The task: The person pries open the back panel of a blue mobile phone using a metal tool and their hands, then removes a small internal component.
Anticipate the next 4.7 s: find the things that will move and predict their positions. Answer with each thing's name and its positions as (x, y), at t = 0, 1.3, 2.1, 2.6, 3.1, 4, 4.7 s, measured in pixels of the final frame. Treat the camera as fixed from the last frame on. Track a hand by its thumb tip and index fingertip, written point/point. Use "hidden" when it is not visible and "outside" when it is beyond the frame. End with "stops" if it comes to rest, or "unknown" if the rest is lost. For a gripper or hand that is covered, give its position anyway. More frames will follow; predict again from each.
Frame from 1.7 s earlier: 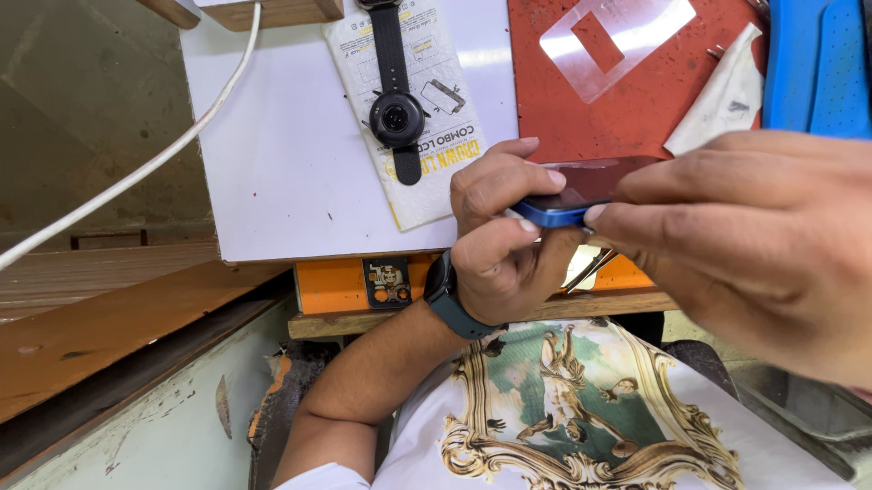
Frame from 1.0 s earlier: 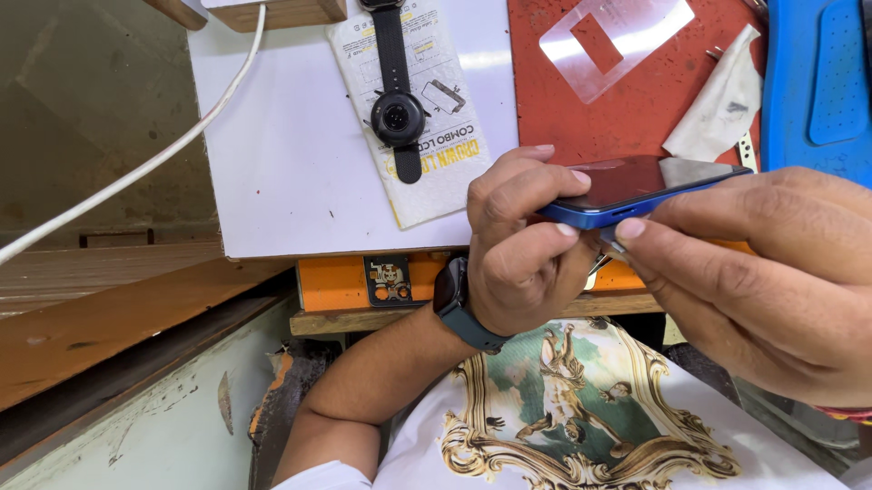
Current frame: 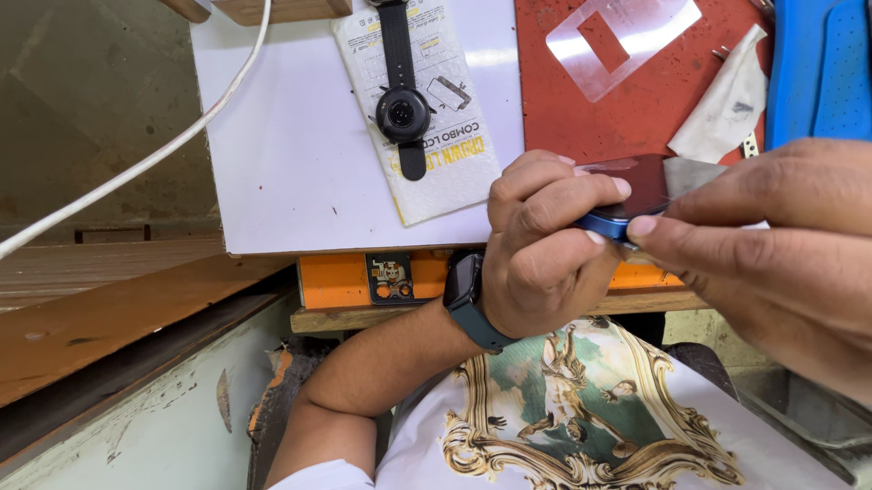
blue mobile phone: (654, 189) (668, 188) (663, 190) (628, 190) (659, 175) (667, 183) (674, 183)
thin metal pry tool: (629, 246) (650, 238) (650, 247) (652, 222) (653, 196) (652, 214) (656, 234)
left hand: (627, 219)/(585, 244) (631, 214)/(604, 230) (652, 233)/(623, 240) (656, 210)/(614, 210) (661, 191)/(611, 187) (657, 203)/(597, 206) (656, 218)/(608, 224)
right hand: (682, 274)/(645, 232) (700, 256)/(673, 228) (670, 270)/(670, 226) (666, 220)/(661, 185) (683, 221)/(694, 190) (693, 232)/(680, 209) (696, 252)/(673, 217)

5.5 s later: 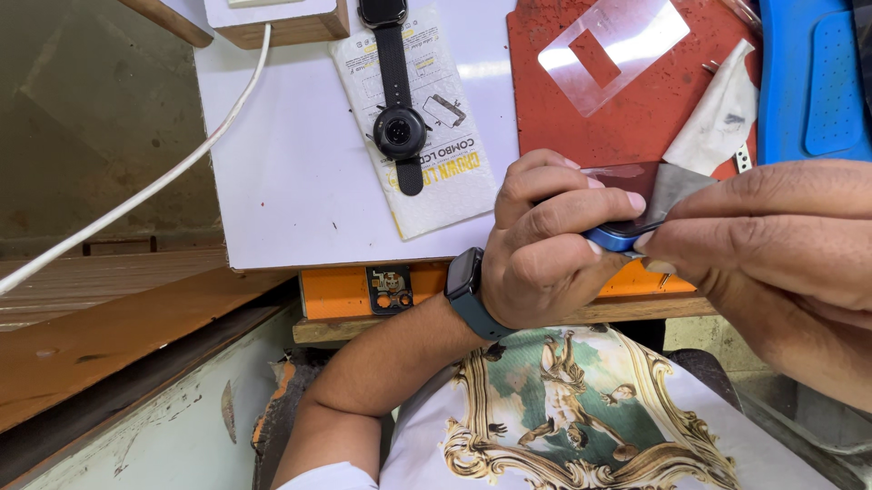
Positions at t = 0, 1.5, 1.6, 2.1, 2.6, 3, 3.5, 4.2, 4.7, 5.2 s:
blue mobile phone: (651, 197) (661, 192) (658, 192) (653, 196) (652, 200) (647, 196) (572, 182) (591, 173) (588, 173) (658, 181)
thin metal pry tool: (635, 255) (643, 240) (639, 239) (633, 247) (631, 257) (623, 250) hidden hidden hidden (720, 141)
left hand: (642, 234)/(585, 248) (639, 221)/(586, 235) (636, 220)/(586, 235) (641, 234)/(589, 242) (652, 238)/(588, 249) (640, 229)/(580, 237) (591, 195)/(548, 190) (571, 197)/(557, 181) (574, 196)/(558, 183) (577, 196)/(553, 188)
right hand: (668, 275)/(656, 245) (694, 254)/(668, 227) (687, 252)/(663, 227) (684, 261)/(655, 236) (698, 283)/(648, 244) (691, 271)/(639, 231) (620, 216)/(591, 185) (626, 186)/(607, 172) (637, 193)/(605, 174) (681, 188)/(692, 146)

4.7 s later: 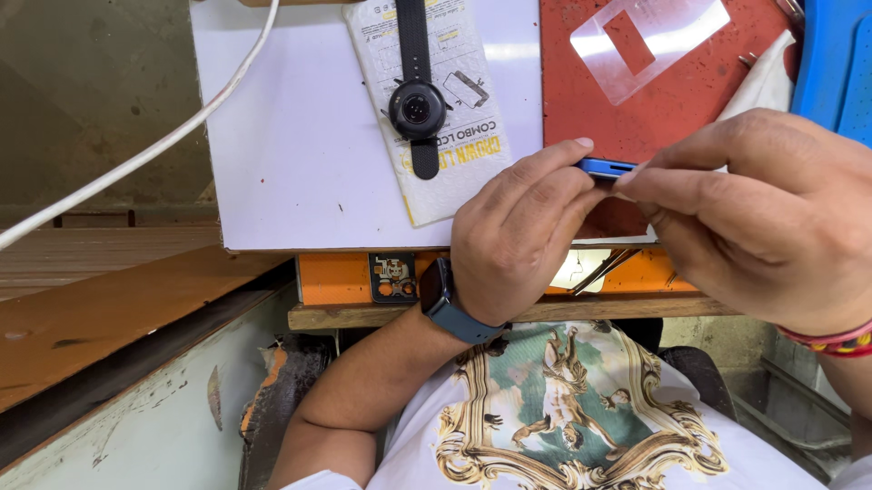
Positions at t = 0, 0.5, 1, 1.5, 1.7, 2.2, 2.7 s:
blue mobile phone: (616, 170) (690, 182) (676, 180) (657, 172) (658, 165) (696, 160) (725, 164)
thin metal pry tool: hidden (766, 144) (678, 188) (654, 182) (658, 176) hidden hidden
right hand: (667, 194)/(638, 172) (717, 191)/(736, 147) (700, 210)/(709, 188) (686, 202)/(678, 177) (692, 184)/(673, 168) (665, 229)/(624, 200) (639, 250)/(622, 219)

